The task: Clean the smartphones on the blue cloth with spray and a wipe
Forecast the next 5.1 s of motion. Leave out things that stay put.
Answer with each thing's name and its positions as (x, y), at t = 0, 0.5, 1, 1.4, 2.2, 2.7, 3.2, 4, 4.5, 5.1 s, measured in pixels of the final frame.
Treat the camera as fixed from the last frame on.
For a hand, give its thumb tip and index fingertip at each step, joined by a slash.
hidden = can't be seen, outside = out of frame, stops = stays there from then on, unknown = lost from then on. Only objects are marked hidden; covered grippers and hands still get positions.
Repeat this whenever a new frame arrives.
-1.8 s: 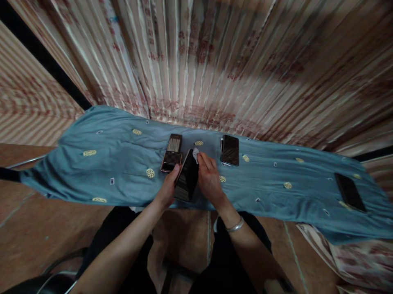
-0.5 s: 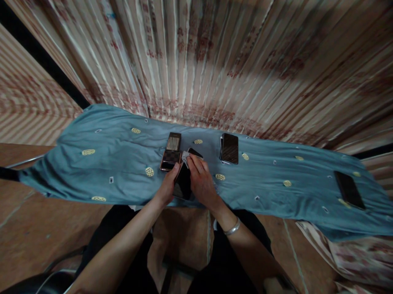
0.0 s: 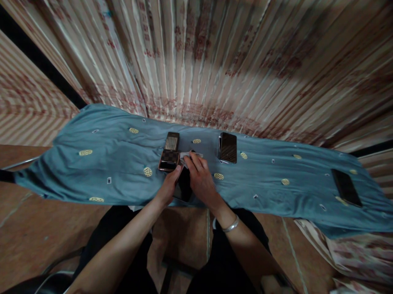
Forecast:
black smartphone: (186, 176) (187, 177) (185, 173) (184, 172) (180, 167) (177, 165) (176, 163) (171, 161) (170, 159) (168, 158)
small gray wipe: (184, 158) (192, 152) (194, 153) (193, 153) (185, 159) (181, 163) (179, 164) (172, 173) (169, 179) (166, 182)
left hand: (184, 164)/(190, 166) (185, 165)/(194, 167) (178, 158)/(191, 161) (176, 157)/(189, 158) (169, 152)/(183, 153) (165, 150)/(181, 151) (163, 149)/(179, 150) (155, 146)/(173, 147) (153, 147)/(171, 149) (146, 144)/(171, 144)
right hand: (192, 170)/(182, 157) (199, 165)/(190, 150) (201, 165)/(193, 151) (199, 167)/(191, 152) (192, 172)/(182, 158) (188, 176)/(179, 162) (187, 178)/(177, 164) (180, 186)/(170, 172) (177, 192)/(167, 178) (176, 197)/(163, 181)

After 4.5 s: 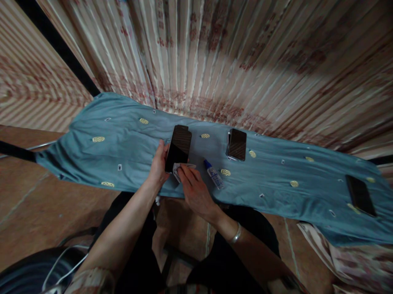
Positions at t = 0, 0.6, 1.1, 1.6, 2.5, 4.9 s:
black smartphone: (179, 151) (177, 150) (180, 150) (182, 149) (183, 150) (186, 162)
small gray wipe: (176, 170) (174, 173) (171, 173) (172, 171) (172, 172) (184, 151)
left hand: (163, 137)/(180, 141) (157, 134)/(180, 136) (158, 138)/(183, 139) (164, 138)/(185, 141) (167, 139)/(187, 145) (184, 156)/(190, 160)
right hand: (184, 183)/(175, 169) (182, 188)/(171, 172) (179, 187)/(169, 172) (179, 184)/(169, 170) (179, 184)/(169, 170) (189, 166)/(182, 151)

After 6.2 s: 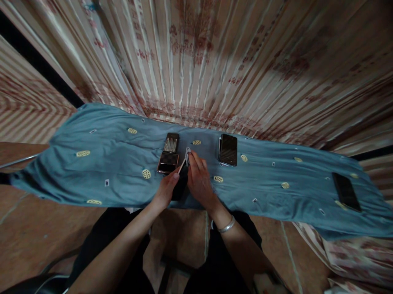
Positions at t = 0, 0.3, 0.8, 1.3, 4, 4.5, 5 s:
black smartphone: (181, 176) (180, 176) (180, 174) (179, 174) hidden (173, 168) (172, 166)
small gray wipe: (187, 153) (187, 153) (190, 153) (190, 154) (187, 159) (185, 160) (183, 164)
right hand: (191, 168)/(186, 150) (192, 168)/(186, 150) (193, 166)/(188, 152) (194, 166)/(188, 152) (188, 170)/(182, 158) (187, 171)/(180, 159) (186, 174)/(178, 163)

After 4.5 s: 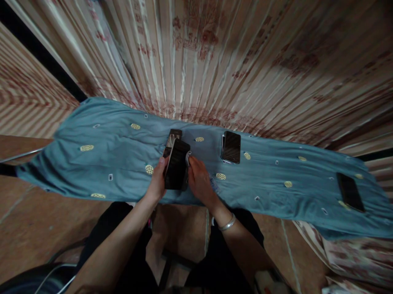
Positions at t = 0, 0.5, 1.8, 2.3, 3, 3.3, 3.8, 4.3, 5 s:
small gray wipe: (188, 157) (186, 160) (183, 167) (182, 175) (179, 178) (175, 178) (173, 179) (169, 179) (170, 177)
left hand: (165, 155)/(180, 157) (160, 150)/(178, 151) (158, 147)/(177, 149) (157, 146)/(176, 149) (153, 145)/(174, 149) (156, 146)/(175, 151) (156, 146)/(176, 152) (157, 147)/(180, 150) (163, 149)/(183, 155)
right hand: (190, 167)/(183, 156) (188, 170)/(181, 159) (188, 176)/(178, 165) (187, 178)/(177, 173) (181, 183)/(177, 179) (176, 183)/(172, 180) (174, 182)/(170, 182) (172, 183)/(165, 180) (172, 182)/(166, 177)

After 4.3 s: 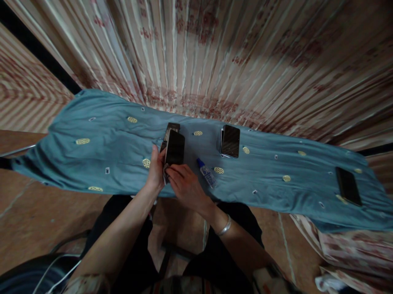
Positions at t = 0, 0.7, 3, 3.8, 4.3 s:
black smartphone: (174, 153) (176, 153) hidden (186, 164) (187, 166)
small gray wipe: (166, 173) (167, 170) (182, 156) (185, 154) (188, 151)
right hand: (168, 177)/(162, 173) (169, 175)/(163, 171) (185, 163)/(177, 158) (189, 159)/(181, 154) (191, 157)/(183, 153)

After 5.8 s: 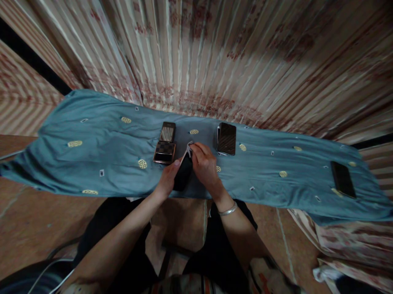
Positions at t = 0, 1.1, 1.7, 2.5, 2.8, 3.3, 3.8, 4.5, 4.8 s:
black smartphone: (184, 167) (184, 170) (183, 168) (179, 164) (180, 163) (177, 162) (175, 160) (173, 158) (177, 160)
small gray wipe: (189, 149) (190, 151) (191, 150) (189, 151) (193, 150) (190, 151) (186, 154) (183, 156) (187, 155)
left hand: (181, 158)/(191, 160) (176, 151)/(191, 155) (173, 150)/(189, 153) (166, 147)/(184, 149) (165, 147)/(184, 150) (162, 145)/(182, 147) (158, 144)/(179, 145) (156, 143)/(178, 144) (160, 144)/(181, 146)
right hand: (194, 151)/(185, 145) (195, 151)/(187, 147) (196, 151)/(188, 147) (194, 152)/(186, 149) (198, 150)/(189, 147) (195, 152)/(187, 148) (191, 155)/(184, 151) (188, 160)/(179, 156) (191, 157)/(183, 154)

